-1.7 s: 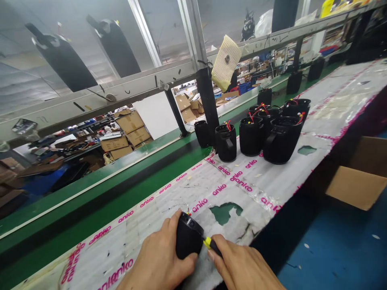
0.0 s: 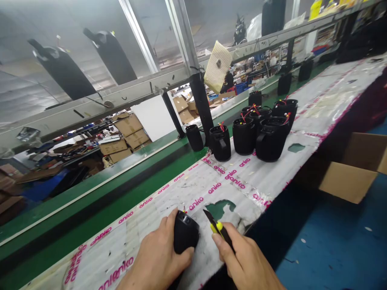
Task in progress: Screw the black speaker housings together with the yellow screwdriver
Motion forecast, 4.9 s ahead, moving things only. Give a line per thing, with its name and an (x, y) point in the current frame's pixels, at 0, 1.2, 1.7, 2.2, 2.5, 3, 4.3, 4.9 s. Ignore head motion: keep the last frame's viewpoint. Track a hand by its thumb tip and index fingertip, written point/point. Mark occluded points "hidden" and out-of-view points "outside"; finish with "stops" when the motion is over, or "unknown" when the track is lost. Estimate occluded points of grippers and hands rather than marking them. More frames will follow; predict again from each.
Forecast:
yellow and black hand tool: (218, 229) (205, 239) (206, 239) (205, 234) (204, 232) (207, 232) (208, 239) (207, 236)
left hand: (187, 245)/(177, 209) (182, 241)/(177, 214) (183, 239)/(176, 215) (185, 238)/(176, 216) (185, 235)/(177, 214) (186, 242)/(178, 215) (191, 250)/(181, 217) (190, 251)/(179, 219)
right hand: (216, 234)/(213, 232) (208, 244)/(209, 248) (206, 246)/(207, 245) (208, 239)/(211, 247) (210, 241)/(210, 241) (209, 237)/(210, 243) (210, 244)/(212, 247) (213, 241)/(213, 242)

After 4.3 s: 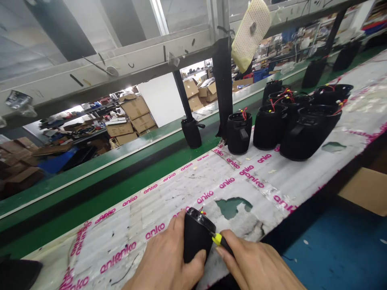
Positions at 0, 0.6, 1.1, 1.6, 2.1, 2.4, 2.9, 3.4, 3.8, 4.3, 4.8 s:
black cylindrical speaker housing: (196, 240) (196, 239) (193, 245) (187, 235) (191, 237) (193, 238) (193, 239) (192, 237) (189, 234) (191, 233) (195, 233)
yellow and black hand tool: (218, 239) (215, 234) (243, 216) (218, 230) (217, 240) (219, 243) (219, 241) (217, 238) (210, 231) (211, 235) (231, 231)
left hand: (197, 249)/(187, 211) (196, 249)/(184, 211) (195, 256)/(183, 211) (188, 251)/(181, 204) (193, 256)/(181, 208) (194, 254)/(181, 207) (192, 253)/(181, 209) (189, 252)/(179, 209) (194, 239)/(181, 209) (193, 245)/(185, 201) (199, 244)/(188, 201)
right hand: (221, 246)/(222, 249) (223, 241)/(222, 242) (239, 224)/(235, 224) (222, 239)/(215, 226) (221, 250)/(217, 244) (224, 253)/(222, 252) (225, 251)/(220, 243) (222, 247)/(222, 249) (216, 238)/(217, 239) (217, 243)/(216, 241) (231, 242)/(224, 235)

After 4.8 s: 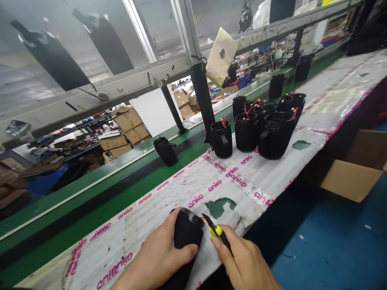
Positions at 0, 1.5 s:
yellow and black hand tool: (216, 231) (207, 238)
left hand: (189, 247)/(179, 208) (189, 233)/(177, 203)
right hand: (216, 240)/(211, 236) (211, 246)/(207, 249)

